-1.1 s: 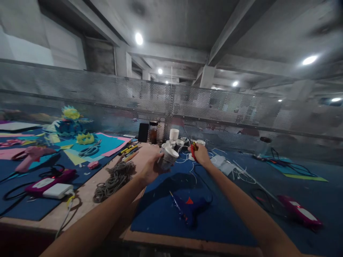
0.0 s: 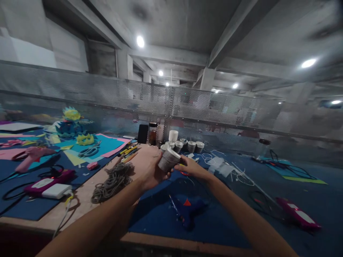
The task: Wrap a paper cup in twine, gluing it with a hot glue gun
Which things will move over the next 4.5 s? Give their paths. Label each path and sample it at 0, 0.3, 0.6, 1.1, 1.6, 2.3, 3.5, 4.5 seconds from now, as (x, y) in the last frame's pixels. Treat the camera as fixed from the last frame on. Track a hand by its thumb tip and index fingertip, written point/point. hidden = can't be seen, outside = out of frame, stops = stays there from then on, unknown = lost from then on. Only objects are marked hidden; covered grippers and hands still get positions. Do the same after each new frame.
twine-wrapped paper cup: (169, 161) (178, 161) (185, 164) (187, 170) (180, 174) (182, 176) (178, 164) (173, 162)
strand of grey twine: hidden hidden hidden hidden hidden hidden (197, 167) (212, 178)
left hand: (164, 153)/(175, 159) (168, 157)/(177, 161) (184, 176)/(180, 163) (181, 176)/(187, 173) (178, 180)/(183, 174) (178, 177)/(189, 170) (173, 162)/(183, 160) (172, 158)/(177, 158)
right hand: (174, 167)/(171, 157) (177, 167)/(179, 156) (184, 167)/(188, 159) (192, 170)/(185, 163) (185, 173)/(181, 167) (197, 167)/(184, 167) (202, 168)/(201, 166) (211, 159)/(209, 159)

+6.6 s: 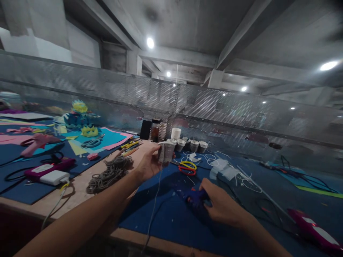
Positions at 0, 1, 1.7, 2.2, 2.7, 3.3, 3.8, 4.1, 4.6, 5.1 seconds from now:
twine-wrapped paper cup: (167, 151) (187, 169) (191, 164) (182, 159) (176, 162) stops
blue hot glue gun: (195, 198) (229, 152) (230, 154) (231, 154) (204, 161) (197, 173) stops
strand of grey twine: (157, 196) (161, 203) (168, 201) (173, 202) stops
left hand: (161, 147)/(171, 148) (185, 161)/(193, 165) (191, 156)/(195, 160) (179, 151)/(187, 156) (180, 162)/(182, 160) (179, 163)/(180, 157) stops
right hand: (205, 200)/(201, 196) (219, 158)/(215, 158) (223, 159)/(217, 159) (222, 160)/(217, 158) (198, 165)/(196, 164) (194, 179)/(195, 180) (194, 181)/(195, 179) (195, 182)/(195, 178) (196, 182)/(196, 179) (196, 181)/(197, 180)

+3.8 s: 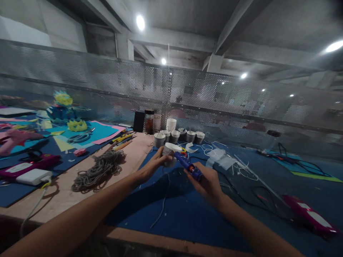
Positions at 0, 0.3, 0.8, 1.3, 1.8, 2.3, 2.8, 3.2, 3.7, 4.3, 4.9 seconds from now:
twine-wrapped paper cup: (170, 154) (170, 154) (170, 154) (169, 154) (169, 153) (169, 153) (169, 153) (169, 153) (168, 153) (163, 148) (166, 151)
blue hot glue gun: (189, 167) (188, 167) (189, 167) (189, 167) (189, 165) (190, 164) (192, 164) (194, 164) (195, 164) (195, 157) (187, 179)
left hand: (171, 157)/(173, 150) (171, 157)/(173, 149) (171, 156)/(172, 149) (170, 155)/(171, 150) (169, 154)/(172, 147) (168, 152)/(172, 148) (165, 152)/(172, 149) (163, 151)/(173, 151) (162, 150)/(174, 149) (160, 146)/(168, 143) (167, 149)/(171, 146)
right hand: (188, 174)/(189, 172) (189, 175)/(189, 171) (190, 174)/(190, 172) (191, 174)/(192, 172) (191, 173)/(193, 172) (192, 172)/(195, 172) (193, 171)/(196, 174) (193, 172)/(198, 174) (194, 171)/(198, 174) (195, 166)/(196, 163) (196, 186)/(191, 176)

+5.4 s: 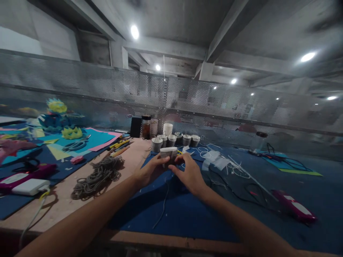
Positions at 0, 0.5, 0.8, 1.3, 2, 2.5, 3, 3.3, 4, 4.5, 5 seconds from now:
twine-wrapped paper cup: (168, 156) (170, 159) (171, 160) (172, 161) stops
strand of grey twine: (166, 197) (168, 195) (172, 191) (176, 191) (177, 191) (179, 193) (179, 192) (179, 192) (176, 195) stops
right hand: (173, 166)/(176, 162) (181, 158)/(182, 158) (186, 152)/(185, 153) (186, 151)/(187, 153) (188, 151)/(187, 153) (186, 153)/(185, 156) (188, 151)/(187, 153) (186, 153)/(185, 156) stops

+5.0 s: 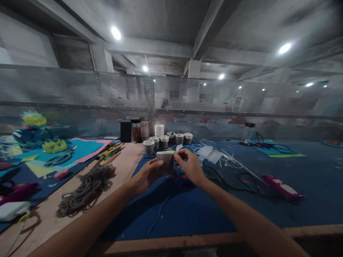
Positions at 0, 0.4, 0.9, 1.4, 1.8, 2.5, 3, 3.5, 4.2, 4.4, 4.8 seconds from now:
twine-wrapped paper cup: (165, 162) (165, 163) (160, 159) (156, 157) (156, 157) (161, 162) stops
blue hot glue gun: (182, 183) (182, 183) (182, 183) (182, 181) (187, 166) (186, 168) (185, 169) stops
strand of grey twine: (170, 195) (171, 195) (169, 193) (152, 201) (153, 199) (155, 203) stops
left hand: (164, 162)/(171, 157) (165, 164)/(171, 158) (158, 157)/(166, 155) (150, 153)/(162, 153) (151, 154)/(160, 152) (165, 166)/(169, 162) (163, 165)/(169, 161) (168, 171)/(170, 163) stops
right hand: (176, 154)/(176, 156) (175, 154)/(176, 157) (167, 170)/(166, 167) (190, 185)/(184, 178) (190, 170)/(186, 165) (183, 174)/(184, 172) (183, 176)/(185, 176) (182, 177)/(186, 177) stops

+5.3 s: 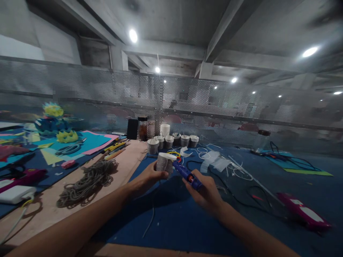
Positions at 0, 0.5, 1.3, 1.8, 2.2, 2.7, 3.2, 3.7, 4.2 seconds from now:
twine-wrapped paper cup: (165, 163) (165, 164) (165, 164) (164, 164) (163, 164) (163, 164) (156, 154) (161, 158) (165, 162)
blue hot glue gun: (188, 176) (189, 176) (190, 174) (191, 174) (191, 174) (193, 175) (184, 173) (177, 187) (176, 193)
left hand: (169, 174)/(172, 164) (168, 173)/(172, 166) (165, 173)/(172, 164) (164, 172)/(171, 163) (162, 173)/(171, 163) (160, 172)/(170, 163) (157, 160)/(162, 153) (158, 156)/(166, 155) (167, 167)/(172, 157)
right hand: (187, 184)/(190, 184) (188, 183)/(192, 184) (190, 182)/(193, 184) (190, 181)/(194, 184) (190, 181)/(194, 183) (190, 181)/(194, 184) (187, 182)/(188, 173) (183, 190)/(180, 181) (172, 170)/(174, 170)

